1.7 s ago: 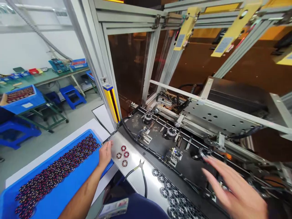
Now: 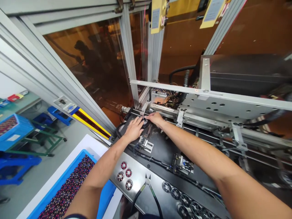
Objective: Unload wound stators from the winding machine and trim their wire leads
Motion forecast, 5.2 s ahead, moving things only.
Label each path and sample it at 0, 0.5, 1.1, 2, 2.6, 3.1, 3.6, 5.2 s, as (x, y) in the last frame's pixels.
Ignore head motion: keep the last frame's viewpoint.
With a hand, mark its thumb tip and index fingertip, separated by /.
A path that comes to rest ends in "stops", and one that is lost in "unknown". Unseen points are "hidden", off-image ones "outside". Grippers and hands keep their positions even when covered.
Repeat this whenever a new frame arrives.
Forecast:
left hand: (142, 129)/(146, 121) (141, 131)/(146, 122) (148, 132)/(148, 123) (170, 145)/(176, 134) (168, 145)/(176, 134) (214, 168)/(216, 156) (220, 169)/(227, 153) (267, 190)/outside
right hand: (146, 114)/(148, 114) (157, 130)/(161, 131) (171, 138)/(173, 137) (172, 125)/(173, 126) (249, 157)/(255, 168) (221, 149)/(224, 149) (221, 137)/(222, 136) unknown

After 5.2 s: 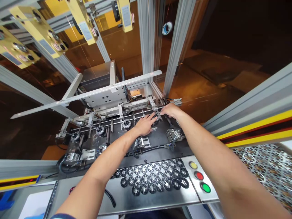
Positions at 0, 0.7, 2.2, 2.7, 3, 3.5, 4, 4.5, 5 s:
copper-wound stator: (70, 206) (70, 206) (70, 206) (70, 209) outside outside outside outside outside
left hand: (150, 130)/(157, 117) (150, 130)/(158, 117) (71, 217)/(63, 211) (76, 204)/(65, 201) (65, 217)/(50, 217) outside outside outside outside

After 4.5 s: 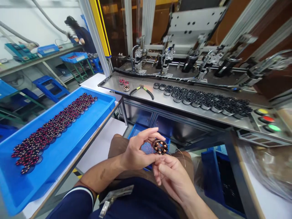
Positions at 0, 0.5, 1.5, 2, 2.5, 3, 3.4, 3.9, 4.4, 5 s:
copper-wound stator: (160, 147) (157, 141) (160, 152) (157, 151) (157, 155) (157, 151) (157, 151) (159, 154) (160, 156) (164, 160)
left hand: (166, 157)/(158, 127) (160, 153)/(155, 125) (161, 164)/(158, 134) (165, 162)/(162, 142) (163, 162)/(162, 147) (164, 161)/(161, 143) (165, 160)/(162, 143) (164, 164)/(165, 147) (165, 166)/(167, 148) (171, 175)/(171, 155)
right hand: (158, 164)/(154, 166) (180, 161)/(167, 159) (163, 152)/(167, 160) (165, 155)/(167, 161) (164, 150)/(165, 157) (167, 148)/(166, 156) (172, 154)/(172, 162) (171, 158)/(169, 161) (170, 161)/(169, 163) (170, 172)/(170, 155)

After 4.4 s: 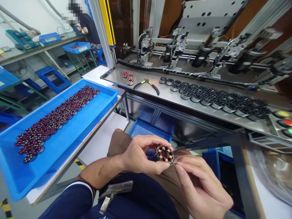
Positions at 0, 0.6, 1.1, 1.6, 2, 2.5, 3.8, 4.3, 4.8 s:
copper-wound stator: (165, 155) (170, 161) (173, 160) (173, 160) (172, 156) (173, 151) (179, 164) (179, 163) (178, 156)
left hand: (170, 167)/(172, 148) (177, 178)/(177, 155) (181, 178)/(179, 154) (185, 177)/(177, 150) (181, 174)/(172, 146) (181, 167)/(171, 140) (185, 186)/(183, 154) (187, 182)/(182, 152) (186, 174)/(177, 146)
right hand: (175, 161)/(175, 165) (175, 174)/(178, 157) (181, 166)/(176, 171) (184, 164)/(181, 167) (182, 164)/(177, 165) (182, 159)/(178, 161) (197, 176)/(187, 179) (188, 169)/(185, 168) (187, 159)/(185, 163)

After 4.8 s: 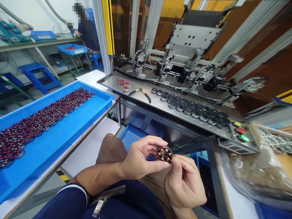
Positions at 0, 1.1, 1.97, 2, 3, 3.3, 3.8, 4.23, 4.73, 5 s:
copper-wound stator: (165, 155) (167, 155) (166, 159) (166, 159) (164, 164) (164, 165) (167, 164) (168, 163) (166, 161) (165, 160)
left hand: (171, 168)/(165, 146) (164, 161)/(166, 150) (168, 175)/(164, 154) (169, 177)/(165, 153) (165, 172)/(172, 155) (163, 170)/(172, 158) (163, 159)/(170, 165) (165, 165)/(170, 159) (163, 160)/(169, 160) (159, 157)/(167, 162)
right hand: (172, 157)/(171, 159) (178, 155)/(174, 161) (177, 159)/(173, 170) (177, 158)/(172, 170) (169, 155)/(164, 162) (170, 155)/(164, 165) (176, 167)/(171, 168) (174, 172)/(183, 159) (180, 177)/(178, 160) (178, 177)/(176, 160)

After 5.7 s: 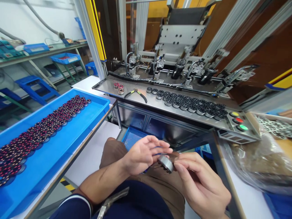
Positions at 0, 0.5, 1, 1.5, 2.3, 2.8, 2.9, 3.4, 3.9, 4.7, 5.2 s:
copper-wound stator: (166, 164) (168, 157) (165, 153) (163, 152) (162, 146) (167, 153) (166, 154) (163, 156) (161, 158) (133, 155) (111, 140)
left hand: (157, 159)/(161, 146) (161, 163)/(161, 145) (163, 160)/(164, 146) (165, 162)/(171, 151) (160, 156)/(157, 144) (166, 170)/(163, 139) (169, 170)/(166, 145) (168, 168)/(168, 149) (163, 164)/(174, 152) (138, 160)/(143, 149) (116, 143)/(114, 134)
right hand: (177, 161)/(173, 167) (185, 158)/(181, 165) (180, 153)/(178, 163) (179, 148)/(176, 157) (170, 155)/(162, 166) (163, 155)/(167, 146) (164, 157)/(169, 147) (174, 160)/(173, 166) (180, 166)/(176, 167) (149, 153)/(147, 159) (124, 97)/(135, 91)

